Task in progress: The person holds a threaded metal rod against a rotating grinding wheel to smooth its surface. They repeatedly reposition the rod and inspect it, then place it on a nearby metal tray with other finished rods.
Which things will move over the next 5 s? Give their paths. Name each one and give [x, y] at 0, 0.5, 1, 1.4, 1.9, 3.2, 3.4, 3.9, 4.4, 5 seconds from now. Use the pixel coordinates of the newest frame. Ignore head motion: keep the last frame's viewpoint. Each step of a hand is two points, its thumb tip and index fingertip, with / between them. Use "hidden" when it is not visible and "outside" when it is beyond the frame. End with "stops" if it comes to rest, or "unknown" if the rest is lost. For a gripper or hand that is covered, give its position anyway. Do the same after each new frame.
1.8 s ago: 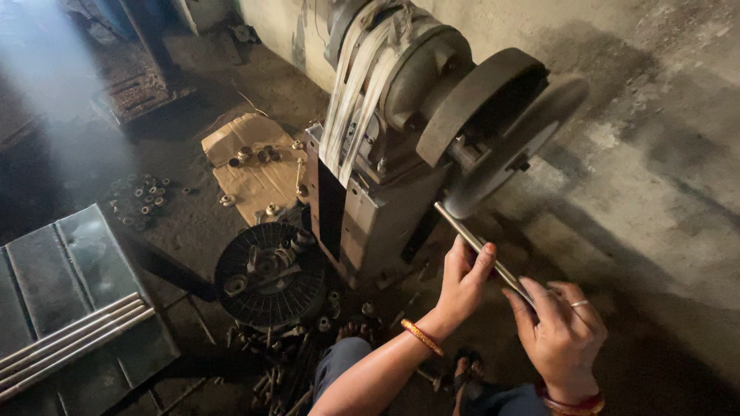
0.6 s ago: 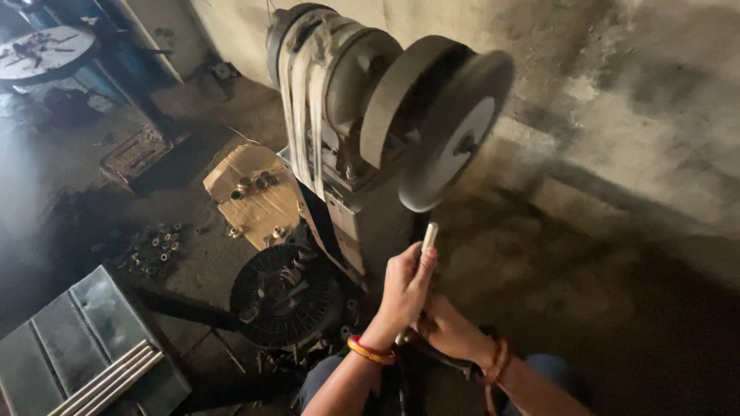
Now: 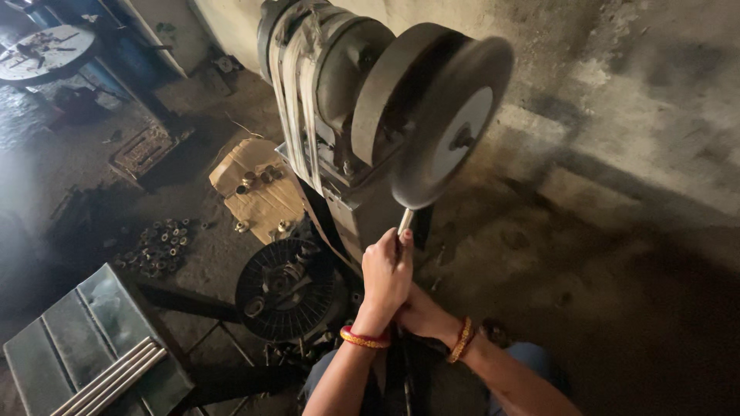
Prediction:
shiny threaded metal rod: [395, 257] [395, 254] [398, 253] [397, 253] [404, 252] [434, 266] [438, 272] [462, 245] [476, 226] [489, 227]
left hand: [408, 230]/[401, 248] [407, 227]/[399, 244] [408, 227]/[399, 244] [408, 226]/[400, 244] [414, 228]/[406, 246] [439, 257]/[438, 261] [435, 272]/[448, 274] [436, 236]/[447, 225] [480, 226]/[488, 220] [494, 221]/[499, 227]
right hand: [387, 307]/[376, 284] [380, 301]/[370, 286] [381, 298]/[373, 285] [381, 298]/[371, 288] [391, 300]/[383, 292] [425, 287]/[426, 277] [452, 275]/[447, 263] [491, 254]/[495, 244] [500, 243]/[513, 237] [518, 243]/[527, 244]

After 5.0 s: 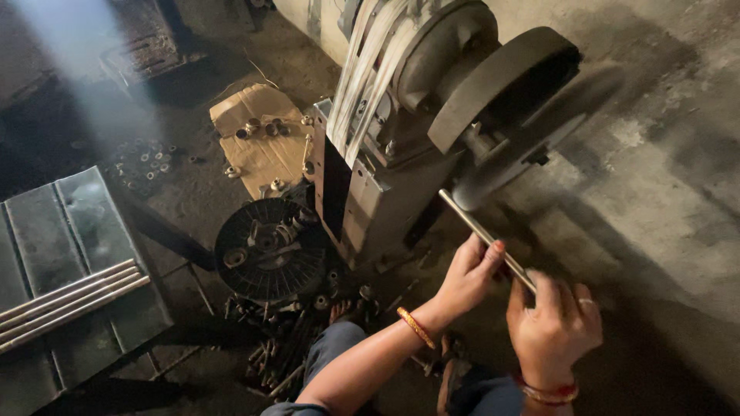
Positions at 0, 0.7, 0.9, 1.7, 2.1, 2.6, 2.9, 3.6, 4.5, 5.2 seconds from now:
shiny threaded metal rod: [495, 248] [491, 245] [496, 251] [495, 247] [490, 243] [480, 246] [449, 263] [459, 297] [462, 404] [65, 296]
left hand: [500, 244]/[501, 251] [500, 242]/[496, 250] [508, 251]/[503, 257] [501, 243]/[497, 248] [497, 240]/[493, 243] [491, 249]/[483, 248] [440, 265]/[435, 256] [365, 248]/[368, 231] [424, 384]/[435, 382] [22, 268]/[17, 260]
right hand: [520, 272]/[529, 275] [512, 274]/[525, 272] [515, 279]/[531, 283] [513, 279]/[525, 271] [508, 273]/[521, 267] [498, 283]/[496, 278] [454, 296]/[438, 294] [485, 321]/[492, 306] outside/[490, 403] [184, 231]/[169, 227]

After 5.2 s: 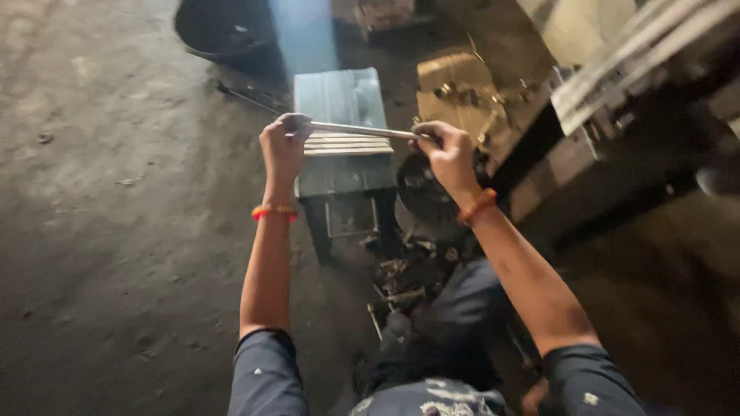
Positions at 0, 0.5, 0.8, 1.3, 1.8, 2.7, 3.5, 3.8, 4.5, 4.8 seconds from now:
shiny threaded metal rod: [356, 131] [338, 127] [352, 129] [336, 129] stops
dull threaded metal rod: hidden hidden hidden hidden hidden hidden [549, 285] [607, 274] [662, 223] [668, 224]
left hand: [312, 116]/[311, 110] [308, 120]/[303, 114] [312, 104]/[309, 106] [269, 128]/[265, 121] [400, 312]/[394, 302] [412, 269]/[406, 265] [478, 258]/[482, 246] [515, 229]/[524, 209] [606, 164]/[612, 153] [612, 157]/[618, 149]
right hand: [413, 130]/[405, 122] [377, 121]/[371, 113] [388, 116]/[385, 107] [434, 151]/[435, 136] [616, 344]/[612, 327] [651, 413]/[649, 397] [623, 321]/[623, 312] [692, 324]/[711, 321] [716, 283]/outside [707, 281]/[737, 278]

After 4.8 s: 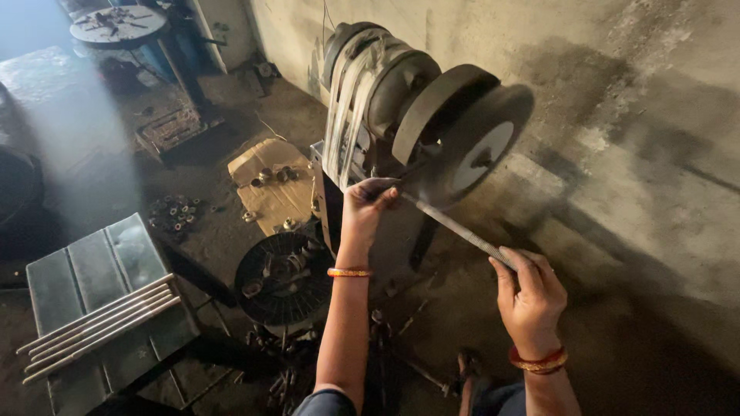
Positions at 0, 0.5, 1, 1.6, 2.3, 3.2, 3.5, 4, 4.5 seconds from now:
dull threaded metal rod: [453, 225] [431, 215] [426, 210] [446, 226] [422, 209] [438, 228] [428, 220] [434, 222] [489, 246]
left hand: [397, 190]/[397, 182] [378, 178]/[379, 170] [373, 174]/[372, 166] [398, 188]/[397, 181] [372, 173]/[373, 166] [391, 187]/[392, 181] [378, 178]/[379, 174] [384, 178]/[384, 177] [292, 253]/[284, 239]
right hand: [494, 259]/[506, 249] [462, 242]/[474, 234] [458, 236]/[471, 229] [481, 258]/[495, 254] [450, 231]/[462, 228] [472, 261]/[481, 261] [456, 244]/[464, 244] [468, 251]/[473, 252] [521, 265]/[523, 251]

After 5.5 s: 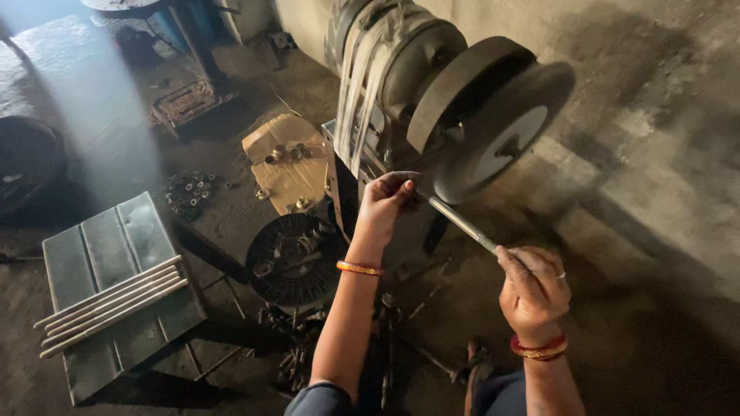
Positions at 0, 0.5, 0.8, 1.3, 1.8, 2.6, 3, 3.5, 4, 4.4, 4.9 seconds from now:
dull threaded metal rod: [460, 222] [458, 221] [443, 210] [443, 207] [465, 230] [426, 195] [424, 193] [434, 199] [428, 192] [443, 202] [427, 189]
left hand: [413, 180]/[419, 177] [410, 176]/[412, 178] [399, 169]/[401, 171] [389, 160]/[392, 163] [415, 174]/[415, 178] [368, 152]/[375, 158] [366, 153]/[371, 155] [382, 151]/[387, 158] [375, 150]/[378, 147] [391, 152]/[391, 151] [378, 150]/[378, 145]
right hand: [504, 253]/[502, 247] [494, 249]/[497, 246] [476, 237]/[481, 233] [474, 236]/[491, 232] [501, 274]/[511, 267] [457, 226]/[477, 224] [449, 217]/[469, 216] [458, 230]/[479, 228] [451, 223]/[468, 217] [476, 236]/[492, 231] [461, 222]/[475, 216]

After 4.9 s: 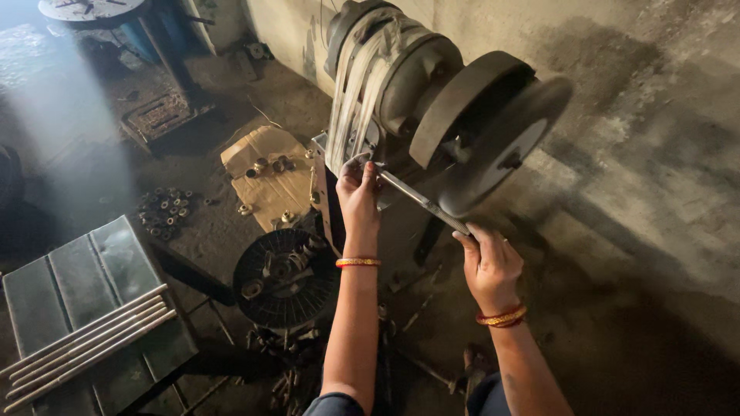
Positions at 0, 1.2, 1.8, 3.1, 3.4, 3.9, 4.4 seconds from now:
dull threaded metal rod: [421, 200] [427, 204] [419, 199] [430, 208] [427, 206] [435, 210] [426, 205]
left hand: [368, 162]/[368, 157] [380, 166]/[379, 161] [375, 165]/[375, 160] [386, 167]/[385, 158] [381, 165]/[380, 158] [390, 168]/[390, 162] [379, 167]/[380, 164]
right hand: [458, 233]/[471, 226] [456, 234]/[477, 233] [454, 226]/[467, 227] [456, 238]/[477, 240] [453, 233]/[473, 229] [461, 239]/[482, 240] [451, 232]/[471, 230]

